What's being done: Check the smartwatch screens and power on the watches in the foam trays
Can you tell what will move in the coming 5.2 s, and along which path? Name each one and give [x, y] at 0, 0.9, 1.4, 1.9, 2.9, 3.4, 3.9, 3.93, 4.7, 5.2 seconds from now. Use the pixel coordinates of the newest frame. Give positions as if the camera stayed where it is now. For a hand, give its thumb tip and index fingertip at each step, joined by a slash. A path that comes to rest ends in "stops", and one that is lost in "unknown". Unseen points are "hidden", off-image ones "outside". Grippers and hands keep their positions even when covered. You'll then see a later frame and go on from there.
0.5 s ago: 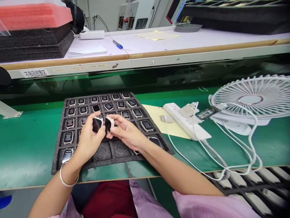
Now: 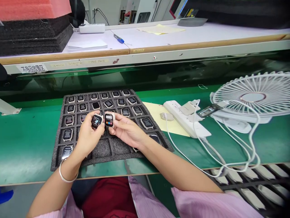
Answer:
silver square smartwatch: [109, 120] [111, 121] [111, 122] [111, 122] [111, 122] [111, 122] [110, 124] [110, 123] [115, 117] [115, 118]
right hand: [112, 121]/[106, 115] [114, 123]/[107, 115] [115, 125]/[107, 115] [115, 124]/[107, 115] [114, 125]/[107, 115] [115, 125]/[107, 116] [114, 125]/[107, 116] [114, 125]/[107, 116] [114, 122]/[111, 111] [113, 121]/[111, 112]

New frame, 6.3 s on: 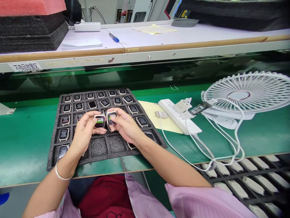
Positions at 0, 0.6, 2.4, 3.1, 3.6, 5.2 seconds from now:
silver square smartwatch: [100, 121] [99, 121] [68, 168] [106, 129] [90, 110] hidden
silver square smartwatch: [112, 118] [112, 118] hidden [116, 109] [103, 102] hidden
right hand: [110, 116]/[108, 112] [108, 123]/[108, 112] unknown

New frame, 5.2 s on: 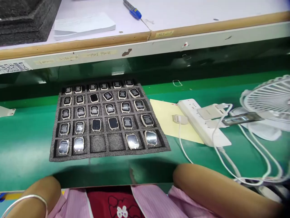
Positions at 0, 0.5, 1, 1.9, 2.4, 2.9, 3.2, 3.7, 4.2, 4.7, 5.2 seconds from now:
silver square smartwatch: hidden hidden [87, 97] [99, 102] [100, 104] [98, 99] [98, 98] [96, 98] [91, 78] hidden hidden
silver square smartwatch: hidden hidden [142, 91] [117, 100] [118, 102] [112, 97] [112, 96] [112, 97] [112, 75] hidden hidden

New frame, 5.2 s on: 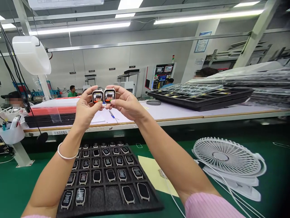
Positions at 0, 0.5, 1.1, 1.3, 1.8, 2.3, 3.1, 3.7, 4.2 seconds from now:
silver square smartwatch: [97, 97] [100, 139] [101, 150] [101, 151] [101, 151] [101, 151] [101, 150] [98, 152] [99, 152]
silver square smartwatch: [110, 96] [108, 137] [109, 144] stops
left hand: [104, 103]/[97, 88] [105, 145]/[99, 131] [105, 151]/[102, 144] [103, 151]/[101, 144] [103, 150]/[101, 144] [103, 150]/[101, 145] [102, 150]/[101, 143] [96, 146]/[99, 144] [98, 146]/[100, 144]
right hand: [110, 103]/[106, 89] [110, 144]/[107, 132] [110, 151]/[107, 143] [110, 152]/[107, 143] [110, 153]/[107, 144] [109, 153]/[107, 144] [110, 153]/[107, 143] [111, 143]/[107, 145] [110, 146]/[108, 145]

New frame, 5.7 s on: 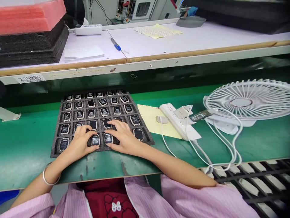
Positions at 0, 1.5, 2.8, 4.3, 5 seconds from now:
silver square smartwatch: [139, 134] [91, 100] [95, 102] [97, 101] [97, 101]
left hand: [96, 146]/[97, 135] [89, 102]/[86, 95] [91, 105]/[87, 97] [93, 105]/[88, 98] [94, 104]/[89, 98]
right hand: [108, 143]/[105, 131] [98, 103]/[91, 94] [101, 105]/[93, 99] stops

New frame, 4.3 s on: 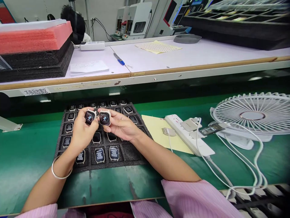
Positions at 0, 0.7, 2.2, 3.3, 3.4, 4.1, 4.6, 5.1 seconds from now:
silver square smartwatch: [90, 117] [91, 116] [96, 115] [96, 117] stops
right hand: [109, 119]/[100, 111] [108, 119]/[99, 111] [108, 117]/[104, 106] [107, 120]/[104, 108] [107, 121]/[105, 107] [107, 116]/[106, 110] stops

